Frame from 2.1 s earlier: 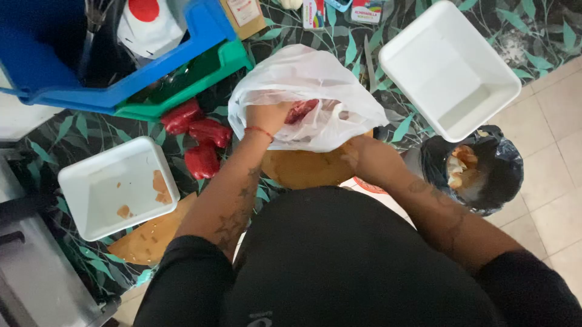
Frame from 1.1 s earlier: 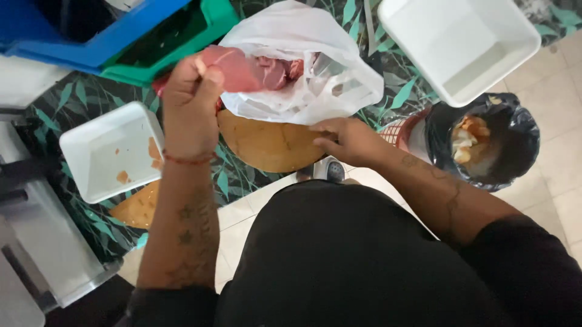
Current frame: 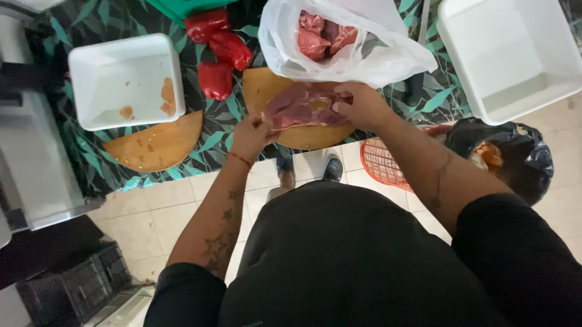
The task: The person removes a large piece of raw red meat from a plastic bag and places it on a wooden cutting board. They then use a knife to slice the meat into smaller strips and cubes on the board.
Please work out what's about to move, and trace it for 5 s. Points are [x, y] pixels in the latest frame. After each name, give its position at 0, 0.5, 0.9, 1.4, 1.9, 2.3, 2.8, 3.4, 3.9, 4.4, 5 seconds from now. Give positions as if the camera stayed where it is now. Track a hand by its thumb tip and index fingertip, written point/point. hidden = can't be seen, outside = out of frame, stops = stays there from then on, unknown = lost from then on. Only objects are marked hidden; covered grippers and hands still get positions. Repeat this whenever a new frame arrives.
slice of raw red meat: [306, 106] [311, 104] [309, 102] [320, 108] [293, 100] stops
slice of raw red meat: [312, 44] [312, 44] [312, 44] [312, 44] [319, 48] [326, 28] [282, 76] [283, 110] [301, 83] [309, 113] [315, 118]
left hand: [271, 119]/[272, 126] [294, 96]/[285, 93] [285, 78]/[278, 73] [309, 94]/[302, 89] [313, 51]/[309, 50] [314, 26]/[313, 10] [287, 74]/[275, 66] [275, 121]/[276, 110] [278, 88]/[278, 77] [296, 119]/[291, 117] [312, 102]/[307, 90]
right hand: [334, 103]/[336, 88] [340, 110]/[342, 94] [345, 112]/[344, 95] [345, 126]/[344, 120] [371, 146]/[371, 136] [356, 104]/[367, 74] [293, 87]/[297, 80] [286, 128]/[290, 109] [324, 98]/[324, 92] [343, 113]/[342, 106] [333, 117]/[333, 109]

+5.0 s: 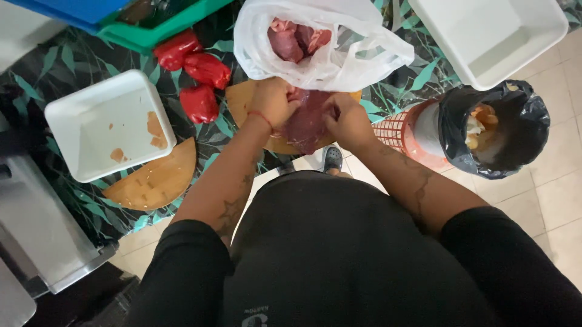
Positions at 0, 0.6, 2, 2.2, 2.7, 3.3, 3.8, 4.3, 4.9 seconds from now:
slice of raw red meat: [307, 120] [309, 103] [294, 99] [297, 76] [294, 110] [300, 122] stops
slice of raw red meat: [285, 44] [285, 44] [285, 44] [285, 44] [285, 44] [290, 42] [297, 51] [301, 55] [276, 101]
left hand: [300, 105]/[293, 94] [291, 125]/[292, 113] [282, 94]/[277, 90] [283, 87]/[271, 87] [270, 123]/[273, 116] [291, 53]/[284, 50] [296, 33]/[283, 38] [299, 54]/[298, 52] [265, 122]/[263, 113]
right hand: [325, 116]/[324, 108] [338, 100]/[332, 88] [307, 96]/[311, 91] [316, 82]/[324, 81] [321, 124]/[319, 120] [333, 137]/[333, 134] [366, 140]/[366, 131] [346, 101]/[343, 85] [288, 100]/[291, 97]

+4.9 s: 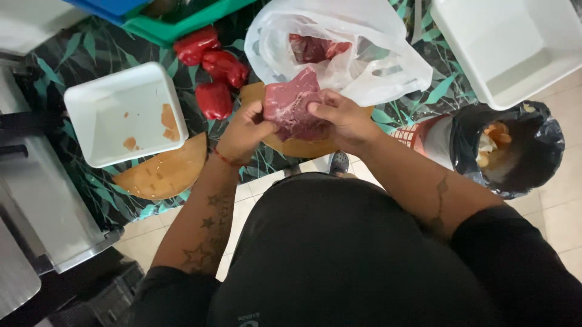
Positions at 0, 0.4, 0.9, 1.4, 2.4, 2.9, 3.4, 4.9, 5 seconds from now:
slice of raw red meat: [294, 105] [295, 111] [299, 111] [312, 109] [311, 117] [308, 126] stops
slice of raw red meat: hidden hidden hidden hidden hidden hidden [325, 44] [298, 103] [292, 113]
left hand: [281, 125]/[280, 116] [288, 135]/[284, 127] [287, 131]/[289, 106] [290, 122]/[299, 112] [308, 135]/[306, 99] [317, 65]/[316, 61] [331, 19]/[320, 20] [290, 100]/[299, 99] [277, 110]/[286, 105]
right hand: [306, 106]/[309, 103] [303, 116]/[310, 110] [319, 107]/[326, 102] [345, 108]/[340, 105] [322, 137]/[316, 118] [339, 142]/[335, 122] [385, 119]/[390, 95] [306, 124]/[300, 104] [312, 130]/[306, 118]

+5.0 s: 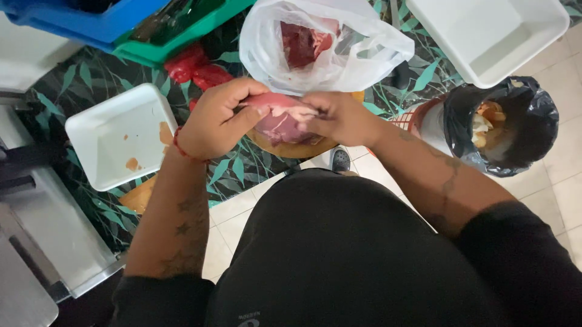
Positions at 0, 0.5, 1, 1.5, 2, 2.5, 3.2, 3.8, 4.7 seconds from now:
white plastic bag: [322, 44] [322, 44] [322, 44] [322, 44] [322, 44] [335, 19] [317, 41] stops
slice of raw red meat: [280, 110] [299, 110] [299, 116] [304, 115] [299, 114] [306, 108] stops
black-handled kitchen knife: [397, 32] [397, 32] [397, 32] [397, 32] [397, 32] [398, 41] [399, 51] [411, 134] [303, 130]
left hand: [264, 107]/[272, 101] [267, 123]/[284, 114] [286, 138]/[287, 116] [297, 121]/[298, 99] [260, 112]/[262, 102] [269, 108]/[270, 102] [282, 104]/[272, 102] [268, 97]/[272, 92] [273, 104]/[269, 99]
right hand: [303, 125]/[295, 113] [324, 124]/[305, 117] [317, 130]/[318, 107] [318, 120]/[317, 100] [331, 97]/[329, 85] [304, 58]/[306, 13] [388, 81]/[410, 54] [417, 169]/[425, 157] [314, 157]/[313, 128]

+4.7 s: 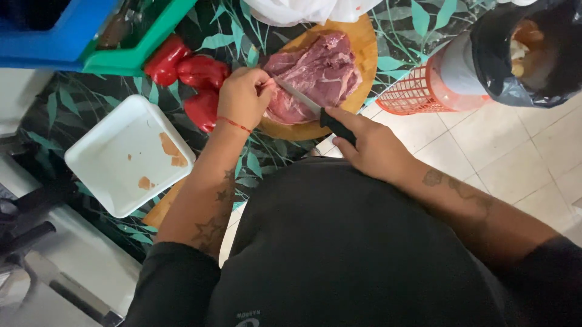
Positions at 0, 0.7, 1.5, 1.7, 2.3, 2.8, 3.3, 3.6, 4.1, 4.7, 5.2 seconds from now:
wooden cutting board: [316, 80] [316, 80] [316, 80] [316, 80] [316, 80] [316, 80] [316, 80] [340, 71] [317, 65] [323, 79] [319, 91]
black-handled kitchen knife: [316, 111] [297, 105] [291, 110] [285, 108] [309, 132] outside outside [558, 69] outside [376, 40] [366, 53]
small scrap of meat fat: [269, 84] [260, 78] [262, 74] [256, 73] [253, 55] [456, 66] hidden hidden hidden hidden hidden
left hand: [273, 86]/[268, 82] [262, 84]/[259, 79] [261, 71]/[259, 81] [255, 73]/[255, 74] [254, 54]/[254, 57] [458, 65]/[444, 87] [522, 74]/[511, 66] [323, 113]/[314, 108] [282, 108]/[265, 99] [293, 79]/[270, 57] [297, 113]/[269, 104]
right hand: [335, 139]/[328, 106] [315, 126]/[305, 100] [308, 128]/[296, 104] [300, 129]/[289, 101] [333, 154]/[317, 124] outside outside [557, 97]/[562, 76] [365, 7]/outside [385, 69]/[390, 55] [363, 72]/[366, 49]

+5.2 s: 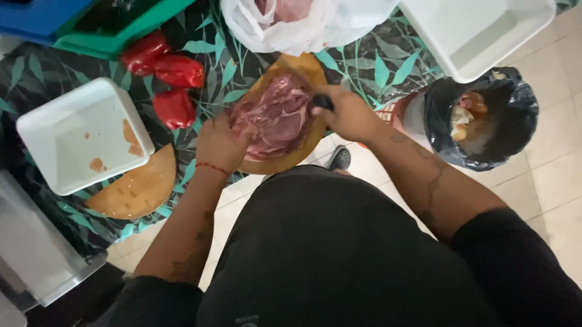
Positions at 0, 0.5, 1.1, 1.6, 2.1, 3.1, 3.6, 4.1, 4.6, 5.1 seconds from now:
black-handled kitchen knife: [314, 94] [322, 103] [308, 102] [305, 98] [309, 100] [341, 138] [311, 117] [296, 100] [293, 93] [300, 100]
left hand: [251, 132]/[226, 118] [308, 113]/[282, 81] [304, 107]/[284, 80] [303, 103]/[284, 79] [302, 102]/[283, 74] [311, 109]/[285, 77] [309, 117]/[274, 82] [300, 108]/[274, 79] [298, 110]/[276, 80] [299, 108]/[292, 92]
right hand: [310, 110]/[317, 91] [339, 136]/[332, 103] [332, 143]/[317, 112] [331, 136]/[311, 103] [337, 140]/[314, 104] [361, 173]/[350, 145] [327, 150]/[318, 120] [310, 130]/[301, 105] [307, 122]/[300, 100] [320, 130]/[306, 105]

